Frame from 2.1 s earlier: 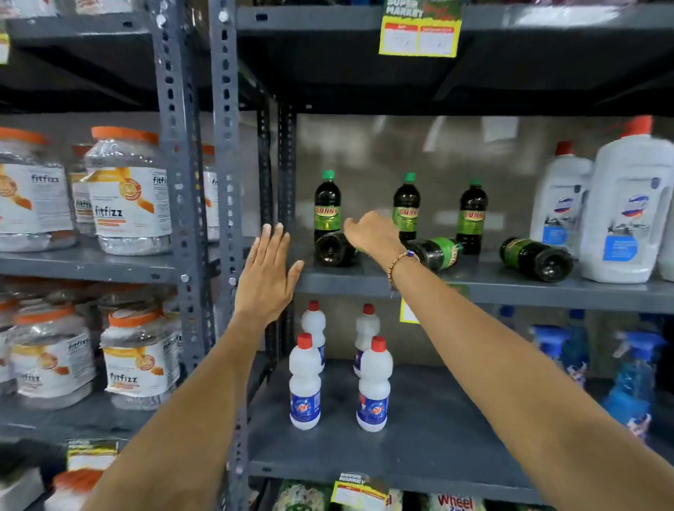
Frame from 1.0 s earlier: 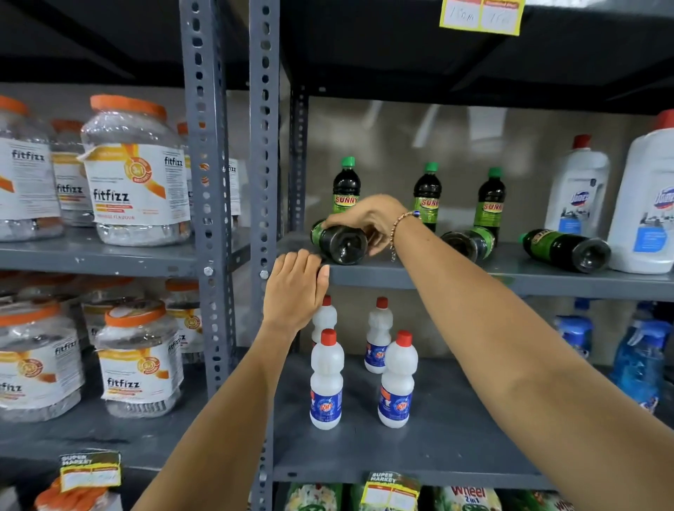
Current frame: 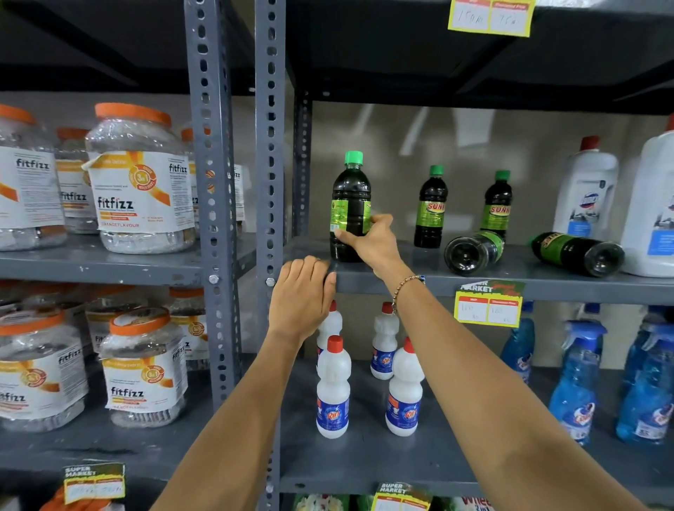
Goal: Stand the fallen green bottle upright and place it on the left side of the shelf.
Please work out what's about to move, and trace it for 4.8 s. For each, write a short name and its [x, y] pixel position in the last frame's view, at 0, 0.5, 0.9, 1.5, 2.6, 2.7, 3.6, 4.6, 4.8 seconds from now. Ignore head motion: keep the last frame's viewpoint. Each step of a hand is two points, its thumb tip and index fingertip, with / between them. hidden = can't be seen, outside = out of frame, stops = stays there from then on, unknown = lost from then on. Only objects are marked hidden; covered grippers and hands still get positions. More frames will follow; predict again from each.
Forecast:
left hand: [330, 267]/[320, 270] [329, 270]/[319, 270] [330, 270]/[319, 272] [328, 270]/[318, 274] [331, 270]/[320, 275] [331, 271]/[320, 277] [360, 254]/[348, 248] [358, 258]/[338, 243] [359, 258]/[339, 244]
right hand: [338, 232]/[370, 221] [342, 245]/[372, 226] [346, 246]/[374, 230] [342, 250]/[370, 232] [336, 254]/[371, 237] [333, 256]/[368, 238] [370, 252]/[368, 243] [375, 257]/[373, 246] [376, 257]/[374, 245]

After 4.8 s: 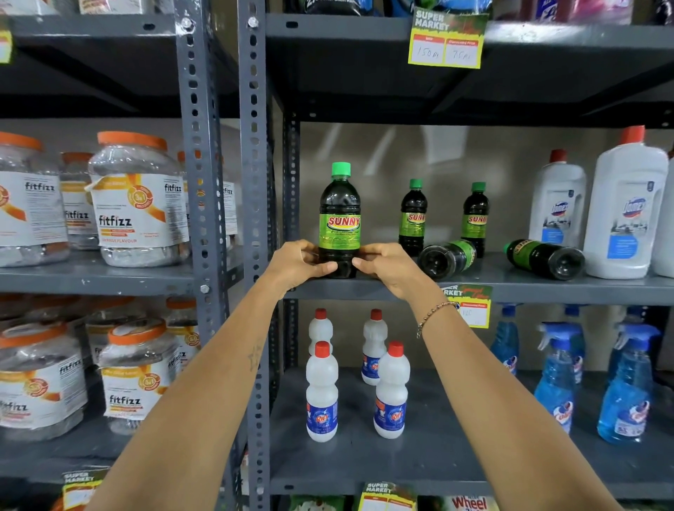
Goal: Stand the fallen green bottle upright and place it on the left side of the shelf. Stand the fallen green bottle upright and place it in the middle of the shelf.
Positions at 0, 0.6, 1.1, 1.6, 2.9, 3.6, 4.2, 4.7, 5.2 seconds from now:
dark Sunny bottle with green cap and label: [448, 258] [448, 258] [467, 261] [446, 217] [435, 223] stops
left hand: [338, 267]/[321, 254] [402, 275]/[392, 265] [407, 288]/[387, 284] [407, 286]/[386, 282] [406, 286]/[388, 280] [408, 286]/[389, 281] [408, 287]/[390, 281] [425, 255]/[405, 246] [442, 260]/[423, 244]
right hand: [354, 266]/[354, 254] [421, 235]/[465, 234] [434, 255]/[454, 256] [427, 229]/[440, 222] [425, 263]/[437, 245] [423, 265]/[440, 245] [421, 264]/[440, 242] [445, 262]/[445, 249] [446, 261]/[446, 249]

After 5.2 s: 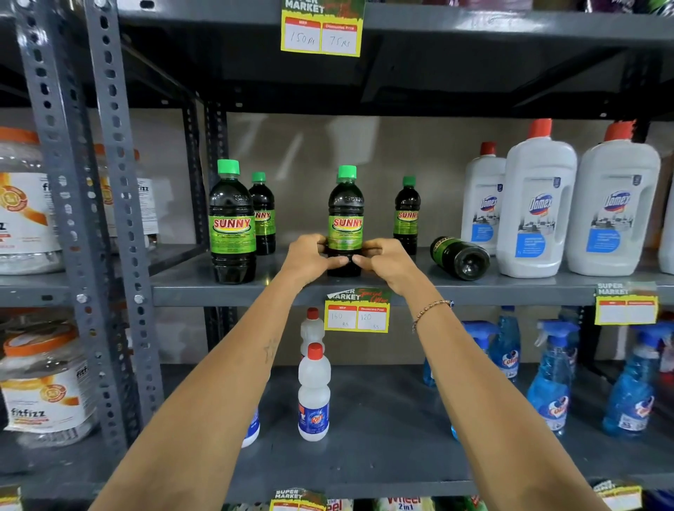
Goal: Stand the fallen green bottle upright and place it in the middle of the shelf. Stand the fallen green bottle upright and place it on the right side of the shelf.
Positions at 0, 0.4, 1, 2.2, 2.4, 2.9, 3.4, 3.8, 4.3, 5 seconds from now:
dark Sunny bottle with green cap and label: [459, 257] [459, 257] [459, 257] [457, 258] [452, 257] [431, 256] [438, 223] [427, 223] stops
left hand: [347, 262]/[333, 244] [349, 264]/[332, 245] [346, 265]/[328, 245] [417, 286]/[399, 294] [416, 286]/[397, 290] stops
right hand: [354, 262]/[359, 249] [358, 265]/[362, 251] [357, 265]/[360, 251] [468, 241]/[478, 256] [446, 247]/[465, 256] [424, 240]/[434, 249] [416, 259]/[435, 243] [409, 259]/[439, 237] [412, 254]/[435, 245] [415, 269]/[435, 249]

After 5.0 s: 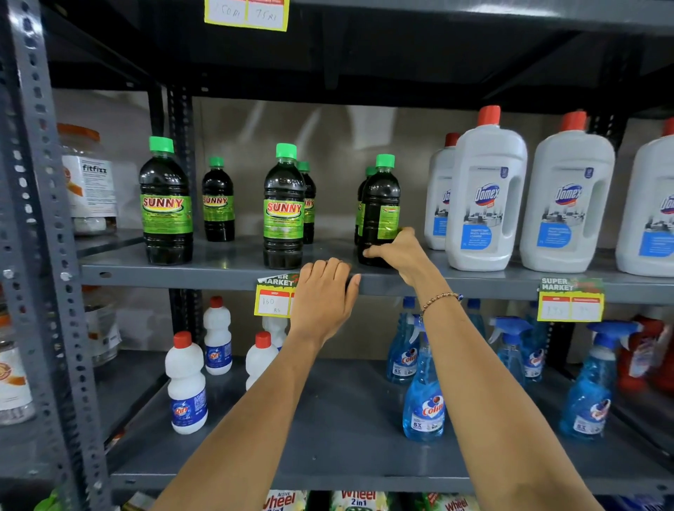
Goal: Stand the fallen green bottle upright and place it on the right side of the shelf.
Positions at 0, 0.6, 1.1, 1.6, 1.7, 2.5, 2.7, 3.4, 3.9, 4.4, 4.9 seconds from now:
left hand: [352, 273]/[340, 276] [352, 273]/[340, 276] [353, 274]/[340, 275] [353, 274]/[341, 275] [353, 274]/[342, 275] [379, 254]/[369, 250] [380, 255]/[366, 245] [383, 261]/[362, 245] [380, 262]/[364, 245] [336, 248]/[326, 238] [272, 262]/[268, 249]
right hand: [360, 258]/[386, 239] [356, 257]/[393, 237] [357, 258]/[389, 238] [354, 258]/[390, 238] [357, 259]/[387, 241] [383, 255]/[385, 243] [386, 256]/[386, 242] [391, 260]/[392, 245] [391, 259]/[391, 244] [398, 244]/[400, 234] [283, 258]/[288, 244]

